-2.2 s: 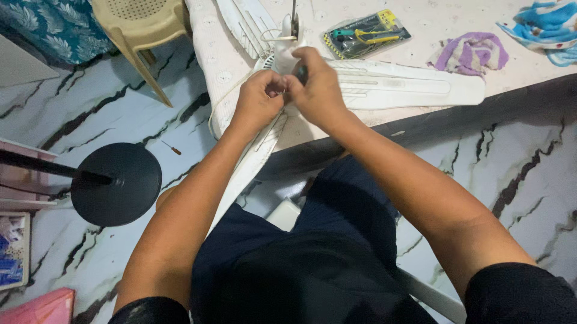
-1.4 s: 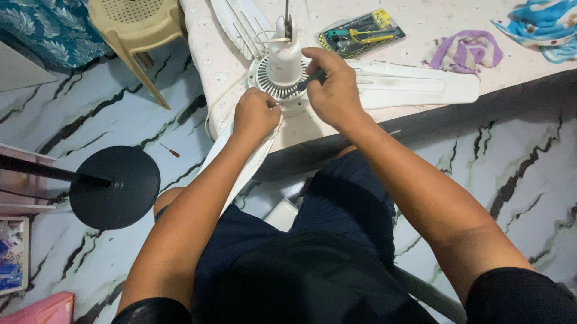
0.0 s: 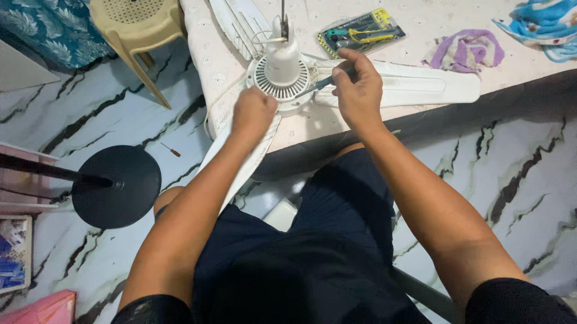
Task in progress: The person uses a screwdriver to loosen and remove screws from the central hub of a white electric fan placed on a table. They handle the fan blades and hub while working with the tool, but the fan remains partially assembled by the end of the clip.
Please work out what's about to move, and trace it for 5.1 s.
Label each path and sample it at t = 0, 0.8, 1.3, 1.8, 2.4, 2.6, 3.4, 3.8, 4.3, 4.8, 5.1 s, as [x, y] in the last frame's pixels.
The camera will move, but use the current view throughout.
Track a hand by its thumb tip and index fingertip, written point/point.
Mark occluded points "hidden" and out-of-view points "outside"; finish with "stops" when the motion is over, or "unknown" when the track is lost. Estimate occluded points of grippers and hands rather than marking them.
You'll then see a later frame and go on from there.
dark-handled screwdriver: [323, 83] [324, 135] [341, 120] [344, 78] [345, 110] [339, 108] [271, 74] [269, 74] [265, 78] stops
left hand: [271, 97]/[263, 102] [292, 95]/[294, 96] [285, 95]/[283, 95] [266, 108]/[264, 104] [262, 107]/[261, 102] [256, 106]/[255, 100] [259, 107]/[256, 95] [257, 110]/[259, 101] [258, 108]/[251, 95] stops
right hand: [335, 72]/[337, 54] [299, 101]/[296, 98] [318, 80]/[316, 80] [330, 41]/[330, 47] [311, 92]/[316, 87] [320, 75]/[321, 74] [272, 60]/[274, 52] [270, 57]/[273, 49] [268, 62]/[270, 55] stops

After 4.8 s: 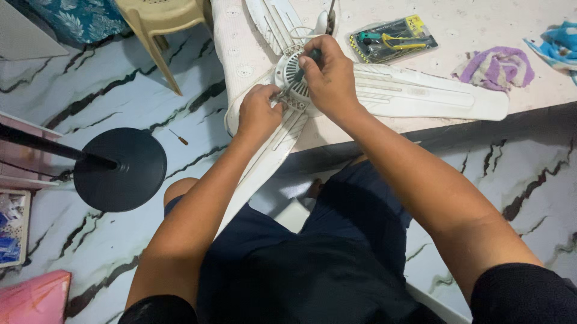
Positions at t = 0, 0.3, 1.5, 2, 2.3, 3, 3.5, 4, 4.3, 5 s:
white three-blade ceiling fan: [304, 78] [304, 78] [304, 78] [304, 78] [304, 78] [314, 84] [319, 90] [314, 93] [314, 96] [307, 93]
left hand: [281, 105]/[278, 92] [280, 105]/[278, 92] [273, 97]/[289, 82] [273, 98]/[288, 83] [275, 94]/[287, 85] [280, 93]/[288, 89] [286, 101]/[291, 96] [287, 102]/[292, 97] [285, 106]/[291, 101] [286, 106]/[284, 105]
right hand: [303, 58]/[307, 52] [303, 61]/[306, 54] [304, 57]/[308, 50] [302, 58]/[306, 51] [301, 61]/[301, 54] [294, 85]/[299, 78] [296, 94]/[308, 93] [291, 97]/[297, 93] [294, 94]/[295, 93] [290, 97]/[295, 96]

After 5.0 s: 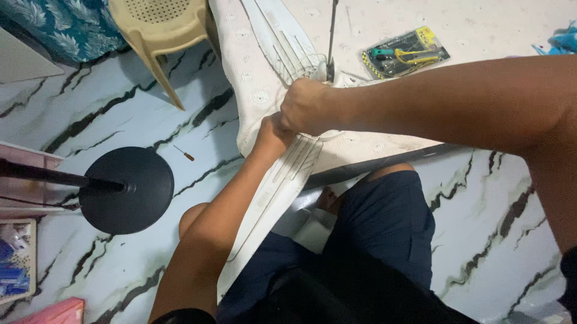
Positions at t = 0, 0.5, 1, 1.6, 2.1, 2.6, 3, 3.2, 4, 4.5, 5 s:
white three-blade ceiling fan: [314, 106] [319, 110] [325, 104] [327, 106] [319, 93] [337, 99] [359, 99] [379, 96] [378, 68] [336, 65] [338, 74]
left hand: [295, 124]/[293, 123] [294, 122]/[299, 122] [295, 122]/[298, 123] [295, 116]/[293, 120] [294, 130]/[303, 120] [307, 92]/[319, 95] [328, 94]/[334, 94] [340, 95]/[346, 94] [344, 68]/[327, 24] [304, 66]/[285, 39] [313, 71]/[290, 44]
right hand: [303, 123]/[307, 119] [300, 127]/[305, 117] [300, 124]/[305, 119] [296, 123]/[305, 112] [313, 123]/[316, 113] [336, 147]/[332, 141] [373, 146]/[365, 137] [394, 152]/[380, 143] [400, 147]/[387, 130] [362, 145]/[352, 132] [358, 143]/[350, 132]

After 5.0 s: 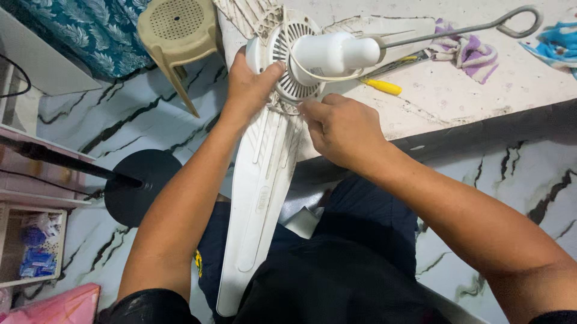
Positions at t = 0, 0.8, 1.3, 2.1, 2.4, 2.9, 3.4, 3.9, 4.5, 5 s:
white three-blade ceiling fan: [293, 61] [302, 63] [304, 67] [305, 70] [302, 69] [291, 75] [293, 95] [289, 93] [291, 103] [293, 102]
left hand: [278, 63]/[264, 46] [277, 67]/[290, 58] [290, 82]/[298, 60] [295, 86]/[259, 47] [290, 81]/[240, 43] [274, 90]/[264, 58] [276, 111]/[278, 91] [276, 103]/[279, 92] [279, 123]/[284, 114] [284, 120]/[287, 119]
right hand: [309, 118]/[302, 109] [313, 117]/[306, 108] [324, 126]/[310, 116] [325, 131]/[321, 122] [319, 132]/[313, 126] [298, 121]/[292, 115] [283, 110]/[282, 104] [256, 97]/[260, 86] [270, 118]/[282, 105] [280, 123]/[290, 115]

